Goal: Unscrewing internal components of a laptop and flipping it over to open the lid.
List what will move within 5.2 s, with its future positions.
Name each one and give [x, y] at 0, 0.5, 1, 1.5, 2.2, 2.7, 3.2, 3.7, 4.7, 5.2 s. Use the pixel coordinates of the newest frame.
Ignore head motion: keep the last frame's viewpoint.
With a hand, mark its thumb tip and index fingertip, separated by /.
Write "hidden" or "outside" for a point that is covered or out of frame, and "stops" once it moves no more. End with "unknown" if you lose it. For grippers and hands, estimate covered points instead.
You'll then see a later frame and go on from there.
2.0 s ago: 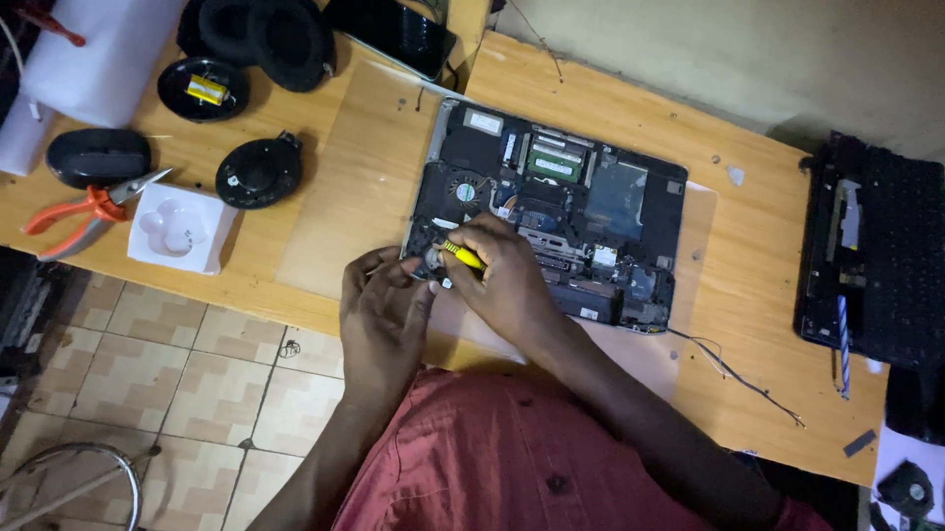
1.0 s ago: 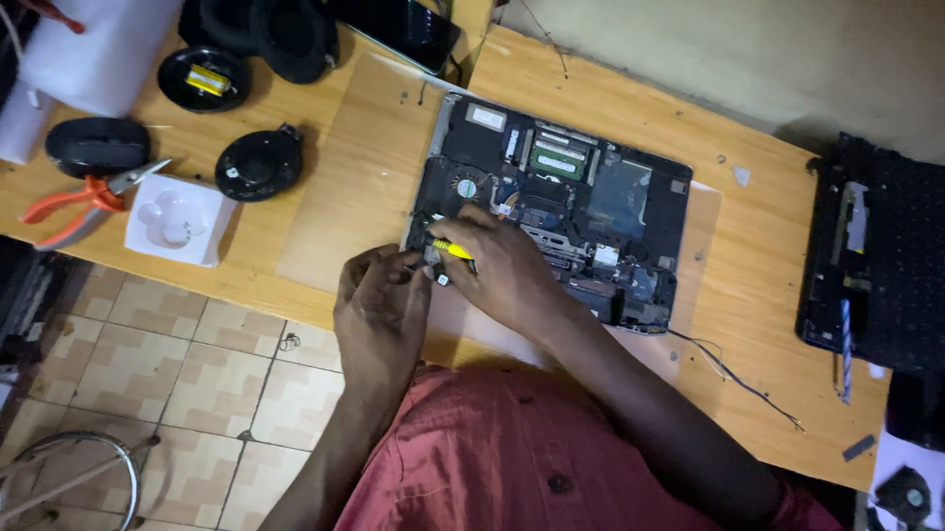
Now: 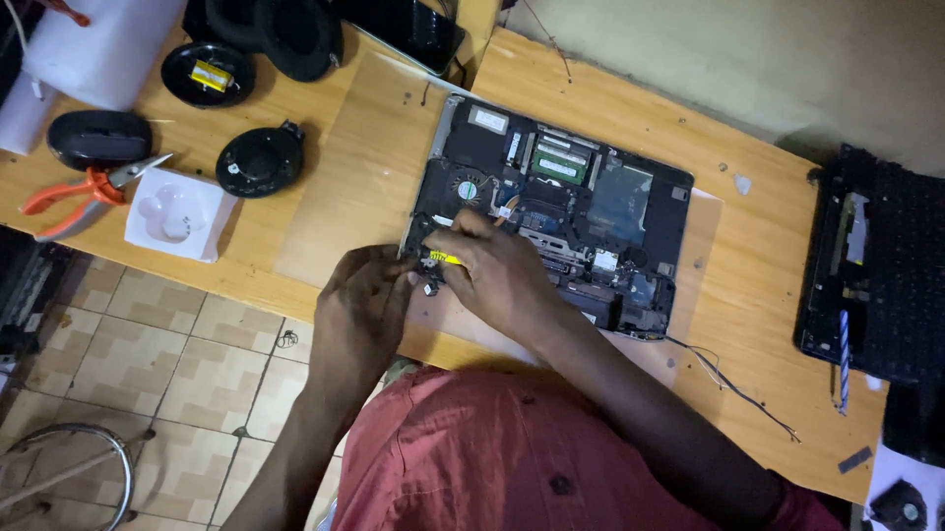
yellow precision screwdriver: [449, 260] [469, 260] [460, 287] [462, 287] [464, 280] [469, 269] [461, 271] [476, 250] [456, 270] [458, 267]
left hand: [412, 272]/[416, 264] [425, 275]/[414, 263] [396, 261]/[394, 246] [418, 257]/[400, 242] [382, 261]/[398, 247] [416, 269]/[411, 252] [416, 256]/[413, 243] [425, 282]/[421, 244] [402, 303]/[408, 259] [398, 305]/[411, 263]
right hand: [445, 262]/[429, 250] [452, 264]/[439, 259] [444, 297]/[443, 283] [447, 287]/[443, 277] [447, 286]/[443, 272] [449, 272]/[453, 263] [434, 281]/[445, 259] [455, 241]/[455, 246] [434, 266]/[439, 249] [433, 263]/[433, 257]

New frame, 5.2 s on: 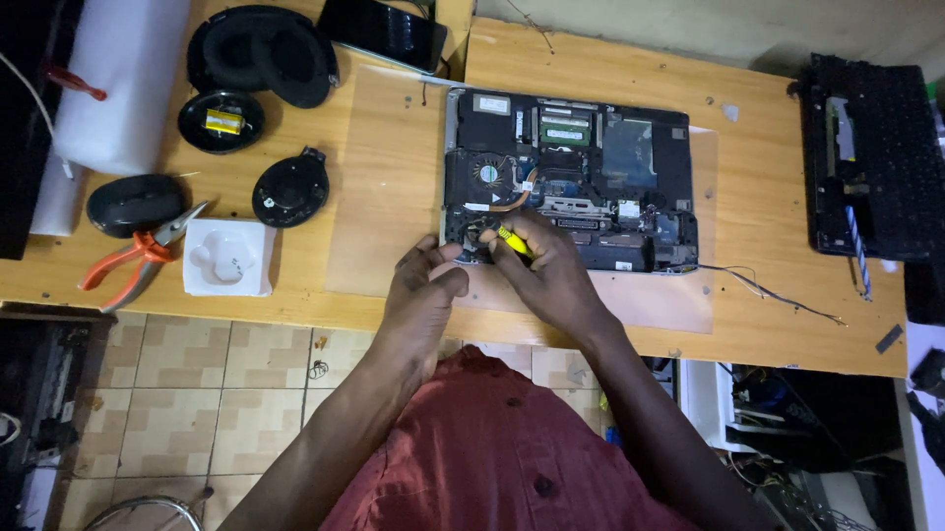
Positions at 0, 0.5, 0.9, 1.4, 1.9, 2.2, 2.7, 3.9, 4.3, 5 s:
yellow precision screwdriver: [514, 240] [531, 260] [528, 251] [519, 245] [556, 235] [569, 227] [535, 226] [513, 254] [522, 248] [496, 271]
left hand: [463, 290]/[460, 251] [467, 298]/[459, 258] [466, 297]/[457, 256] [467, 293]/[455, 251] [470, 268]/[489, 225] [467, 235]/[476, 229] [468, 250]/[469, 213] [473, 241]/[469, 237] [464, 244]/[465, 240] [452, 231]/[448, 224]
right hand: [490, 243]/[488, 238] [501, 257]/[511, 249] [524, 231]/[498, 241] [519, 231]/[498, 242] [568, 216]/[538, 228] [545, 216]/[534, 240] [509, 223]/[512, 234] [488, 258]/[494, 243] [517, 256]/[503, 229] [485, 272]/[482, 250]

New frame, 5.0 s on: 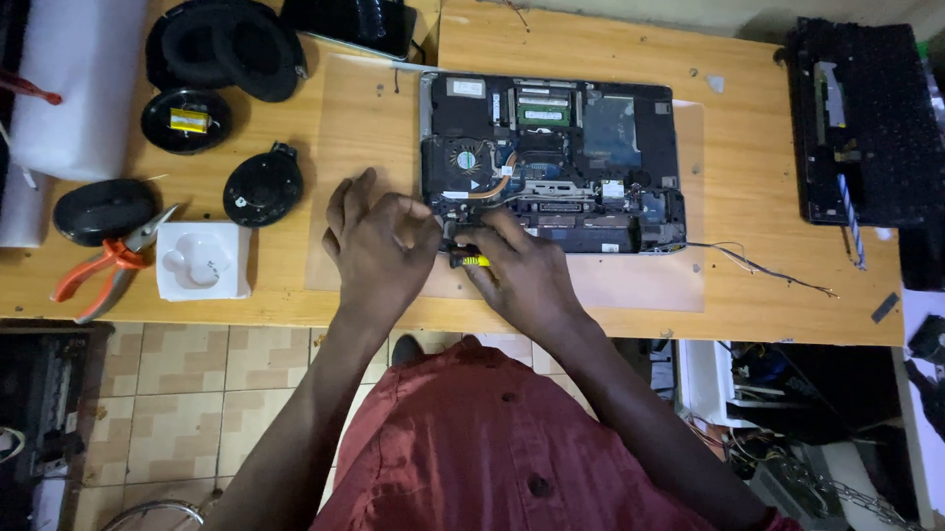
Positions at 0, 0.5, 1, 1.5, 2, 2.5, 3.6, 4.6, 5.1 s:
yellow precision screwdriver: [478, 261] [488, 256] [479, 269] [483, 273] [486, 264] [498, 264] [500, 270] [489, 265] [519, 250]
left hand: [431, 223]/[426, 216] [448, 213]/[428, 207] [435, 228]/[421, 228] [440, 239]/[424, 233] [446, 243]/[450, 239] [451, 253]/[450, 246] [452, 268]/[459, 258] [453, 269]/[459, 254] [456, 263]/[472, 249]
right hand: [467, 263]/[463, 240] [474, 260]/[469, 239] [468, 274]/[466, 248] [470, 281]/[470, 251] [473, 267]/[470, 250] [484, 262]/[474, 253] [483, 268]/[479, 263] [477, 267]/[479, 255] [499, 249]/[489, 243]

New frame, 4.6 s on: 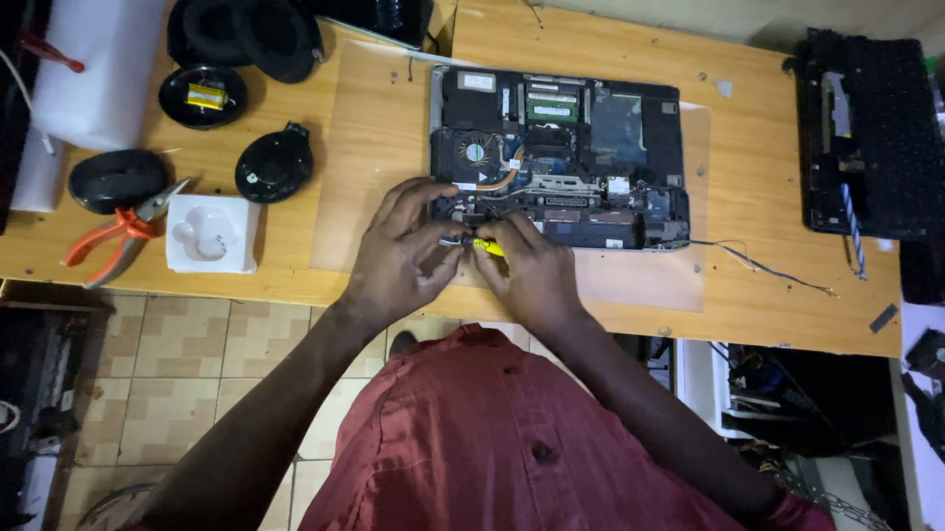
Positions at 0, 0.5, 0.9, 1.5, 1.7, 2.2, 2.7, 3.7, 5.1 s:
yellow precision screwdriver: [492, 248] [523, 233] [526, 229] [482, 242] [482, 238] [484, 228] [464, 251] [472, 249] [470, 284]
left hand: [456, 248]/[463, 233] [460, 242]/[477, 229] [464, 242]/[470, 239] [443, 228]/[445, 212] [434, 222]/[444, 209] [439, 209]/[443, 199] [442, 201]/[443, 193] [431, 227]/[443, 200] [452, 219]/[450, 206]
right hand: [480, 249]/[482, 237] [503, 230]/[493, 224] [501, 227]/[509, 203] [463, 246]/[461, 230] [464, 239]/[460, 223] [457, 231]/[465, 214] [457, 249]/[453, 238] [461, 246]/[459, 235] [461, 262]/[450, 246]

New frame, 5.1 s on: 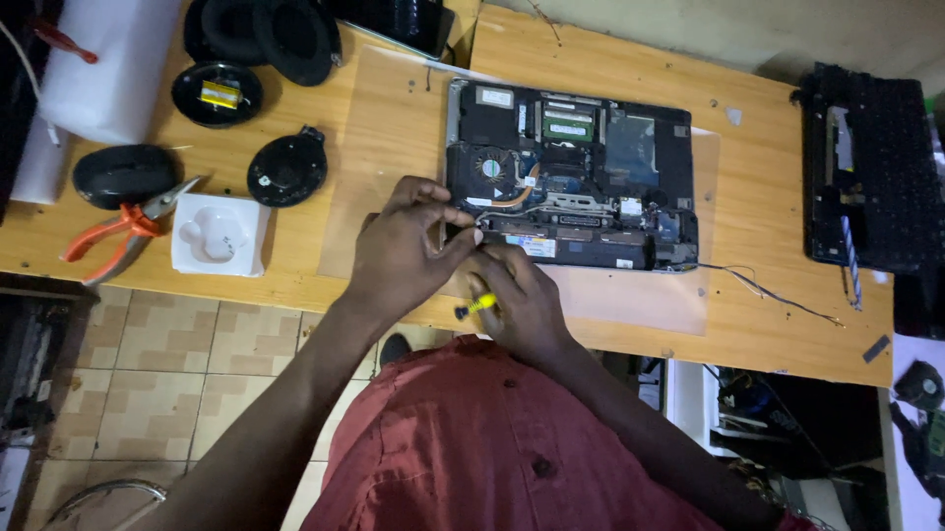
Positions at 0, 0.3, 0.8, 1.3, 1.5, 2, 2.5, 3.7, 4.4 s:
yellow precision screwdriver: [484, 302] [491, 306] [492, 300] [502, 216] [496, 210] [494, 215] [501, 220] [540, 218] [526, 208]
left hand: [470, 237]/[468, 224] [459, 239]/[468, 225] [458, 234]/[458, 200] [457, 229]/[457, 196] [454, 246]/[454, 197] [458, 238]/[460, 196] [461, 238]/[456, 200] [465, 287]/[465, 241] [450, 298]/[466, 239]
right hand: [476, 280]/[467, 264] [487, 287]/[471, 269] [486, 286]/[469, 266] [482, 222]/[487, 206] [474, 218]/[483, 208] [479, 219]/[487, 210] [493, 227]/[486, 212] [534, 196]/[506, 207] [514, 198]/[509, 203]

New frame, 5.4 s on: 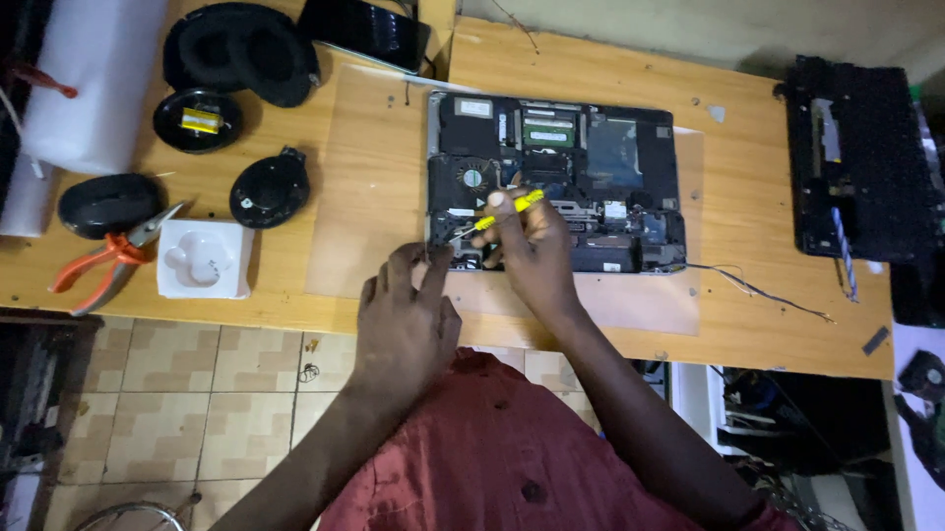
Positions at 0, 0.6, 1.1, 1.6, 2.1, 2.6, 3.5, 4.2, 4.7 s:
yellow precision screwdriver: [506, 211] [499, 211] [539, 210] [488, 248] [498, 241] [504, 248] [496, 258] stops
left hand: [442, 304]/[449, 249] [440, 301]/[441, 242] [450, 242]/[434, 226] [447, 237]/[428, 211] [448, 239]/[427, 213] [449, 254]/[424, 222] stops
right hand: [499, 198]/[489, 211] [487, 201]/[484, 212] [554, 184]/[524, 207] [480, 252]/[472, 238] [479, 254]/[469, 245] [491, 248]/[488, 260] [487, 260]/[477, 247] stops

